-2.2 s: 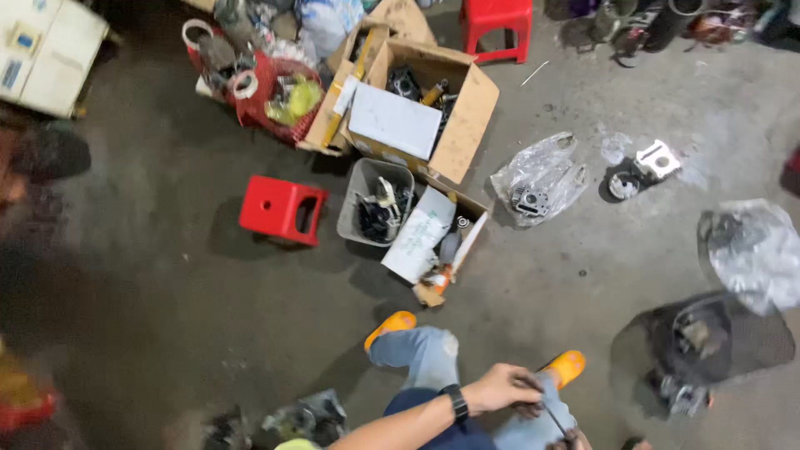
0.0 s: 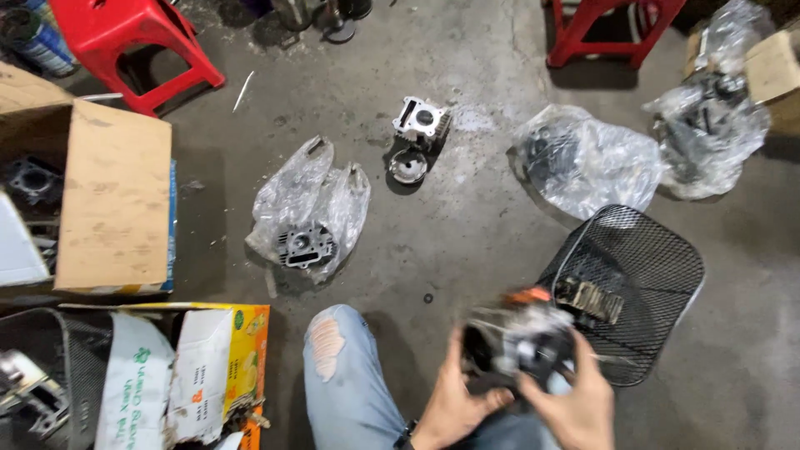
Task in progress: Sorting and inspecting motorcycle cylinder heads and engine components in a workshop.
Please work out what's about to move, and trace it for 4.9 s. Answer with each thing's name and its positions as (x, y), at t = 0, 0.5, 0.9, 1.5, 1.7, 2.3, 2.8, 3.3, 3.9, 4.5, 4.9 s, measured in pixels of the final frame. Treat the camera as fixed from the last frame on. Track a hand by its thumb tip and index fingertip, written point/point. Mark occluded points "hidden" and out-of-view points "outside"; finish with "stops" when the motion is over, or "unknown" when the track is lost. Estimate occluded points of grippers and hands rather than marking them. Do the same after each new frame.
cylinder head with orange cap: (519, 344) (375, 351) (394, 354) (405, 369) (411, 372) (550, 315) (657, 277) (642, 240) (606, 260) (613, 258) (613, 258)
bunch of engine valves and small parts: hidden (462, 322) (418, 370) (423, 362) hidden hidden hidden hidden hidden (546, 109) hidden
left hand: (502, 387)/(458, 321) (356, 375)/(343, 357) (376, 378)/(358, 345) (390, 389)/(367, 352) (402, 392)/(374, 352) (540, 353)/(484, 288) (671, 325)/(596, 257) (501, 293)/(477, 256) (485, 377)/(486, 347) (496, 302)/(493, 295) (459, 279)/(460, 270)
right hand: (498, 370)/(542, 319) (456, 356)/(442, 335) (429, 375)/(421, 370) (424, 354)/(420, 355) (414, 365)/(416, 334) (529, 376)/(589, 290) (653, 285)/(678, 248) (633, 258)/(669, 220) (613, 250)/(622, 234) (534, 119)/(544, 109) (556, 160)/(578, 165)

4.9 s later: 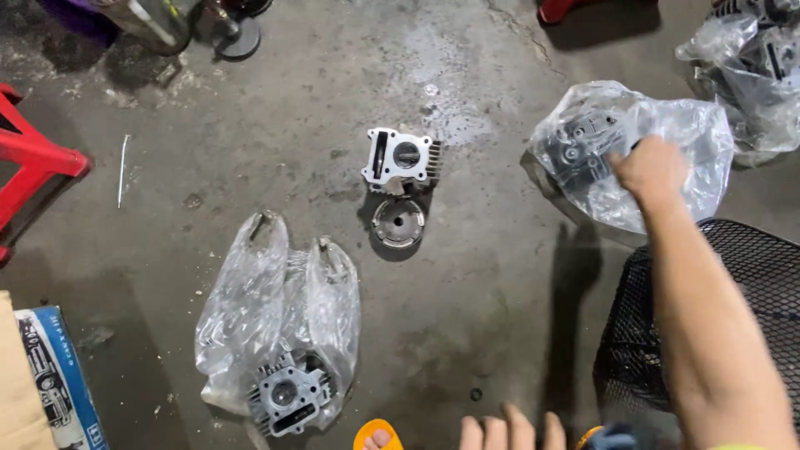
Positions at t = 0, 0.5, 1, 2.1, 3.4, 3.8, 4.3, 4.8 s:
grey finned cylinder head: (585, 148) (570, 149) (498, 266) (489, 287) (444, 361) (439, 363) (509, 365) (500, 285)
clear plastic bag: (631, 156) (612, 165) (528, 295) (507, 315) (531, 284) (540, 296) (541, 279) (541, 279)
bunch of engine valves and small parts: hidden hidden hidden hidden (567, 247) (564, 263) (560, 281) (556, 297)
left hand: (549, 430)/(546, 413) (478, 419)/(462, 359) (488, 305)/(479, 274) (511, 330)/(486, 261) (386, 361)/(418, 361) (381, 354)/(408, 360) (447, 321)/(479, 332) (476, 288)/(464, 276)
right hand: (600, 163)/(631, 163) (551, 216)/(555, 216) (485, 306)/(484, 297) (534, 296)/(541, 269) (557, 248)/(561, 240) (583, 285)/(592, 267) (557, 364)/(538, 321) (537, 296)/(540, 298)

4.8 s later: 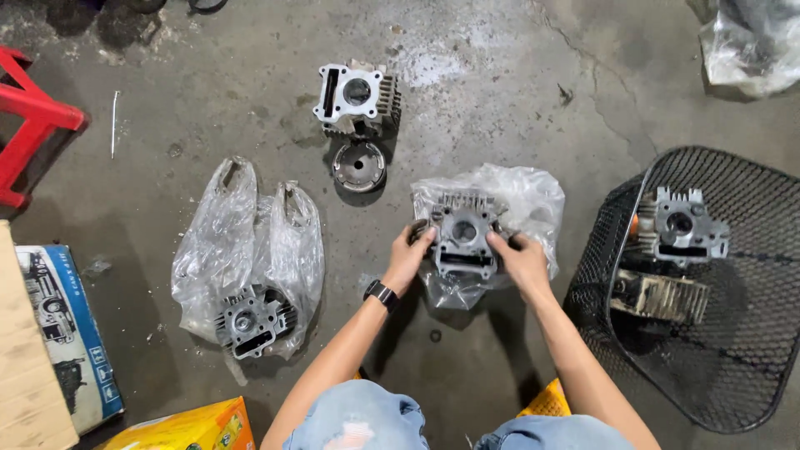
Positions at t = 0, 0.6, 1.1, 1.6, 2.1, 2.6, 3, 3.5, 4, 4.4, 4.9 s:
grey finned cylinder head: (462, 234) (462, 233) (467, 234) (482, 236) (466, 235) (465, 236) (465, 237) (463, 238) (457, 235) (465, 238) (465, 238)
bunch of engine valves and small parts: (512, 241) (470, 238) (477, 236) (528, 219) (486, 220) (526, 236) (510, 232) (503, 227) (459, 231) (514, 204) (515, 211)
left hand: (432, 233)/(426, 224) (443, 236)/(433, 222) (454, 236)/(438, 221) (457, 232)/(445, 218) (443, 234)/(433, 220) (439, 235)/(428, 221) stops
right hand: (491, 240)/(499, 244) (459, 240)/(465, 223) (464, 241)/(473, 221) (511, 225)/(517, 216) (470, 225)/(476, 208) (506, 233)/(519, 227) (503, 231)/(498, 228) (500, 236)/(505, 229) (461, 246)/(462, 228) (496, 211)/(495, 200) (504, 214)/(505, 203)

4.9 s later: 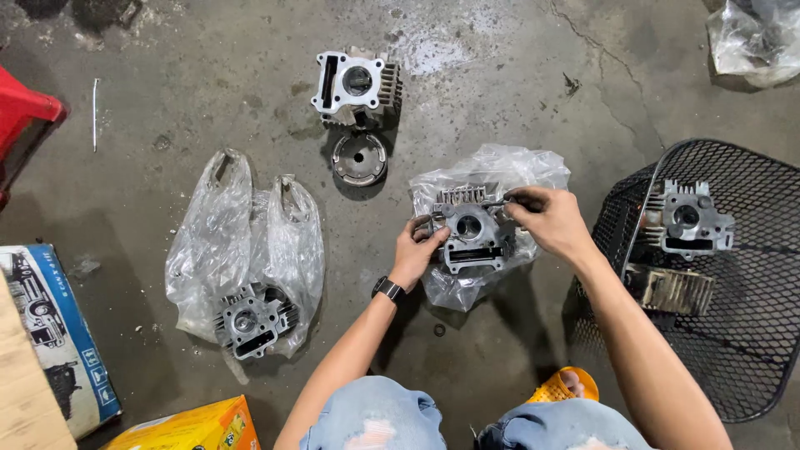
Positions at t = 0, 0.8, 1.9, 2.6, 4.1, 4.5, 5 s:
grey finned cylinder head: (469, 230) (465, 231) (514, 164) (482, 188) (554, 80) (554, 80) hidden
clear plastic bag: (490, 215) (490, 215) (479, 219) (577, 92) (577, 92) (577, 92) hidden
left hand: (446, 232)/(430, 217) (439, 299)/(433, 277) (463, 298)/(464, 249) (444, 281)/(446, 249) unknown
right hand: (511, 206)/(512, 195) (479, 276)/(454, 197) (524, 162)/(545, 143) (470, 226)/(503, 152) outside unknown

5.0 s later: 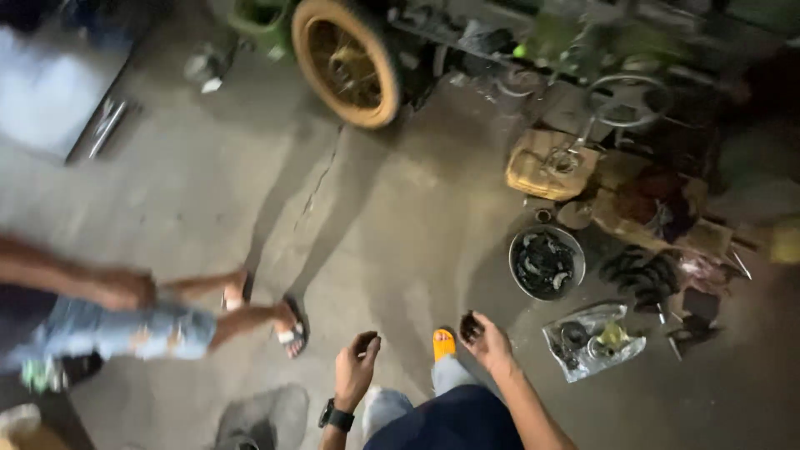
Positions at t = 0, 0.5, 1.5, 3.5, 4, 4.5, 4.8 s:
bunch of engine valves and small parts: (471, 329) (308, 141) outside hidden hidden hidden outside
left hand: (377, 338)/(377, 332) (270, 135)/(277, 134) (8, 75)/(21, 79) unknown
right hand: (476, 310)/(470, 311) (311, 129)/(301, 134) outside outside unknown

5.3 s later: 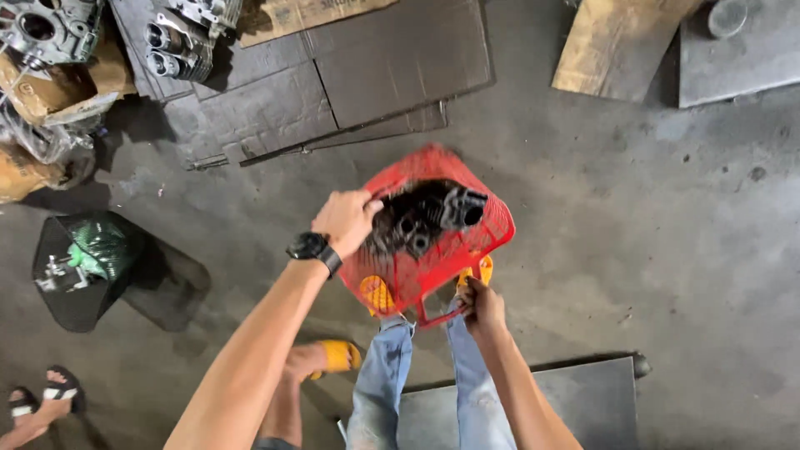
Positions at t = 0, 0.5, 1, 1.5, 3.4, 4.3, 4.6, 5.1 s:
bunch of engine valves and small parts: (466, 297) (483, 288) (495, 287) (508, 263) hidden hidden hidden hidden
red plastic basket of engine parts: (425, 231) (409, 204) (402, 202) (408, 193) stops
dark grey cylinder head: (414, 230) (408, 210) (408, 210) (412, 200) (263, 259) (304, 229) (323, 228) (320, 225)
left hand: (377, 204)/(368, 209) (369, 211)/(363, 182) (374, 234)/(368, 215) (419, 219)/(414, 180) (235, 273)/(227, 258) (290, 225)/(288, 221) (313, 222)/(312, 220) (309, 219)/(309, 213)
right hand: (473, 285)/(471, 287) (487, 275)/(484, 276) (501, 291)/(505, 285) (518, 266)/(524, 259) unknown

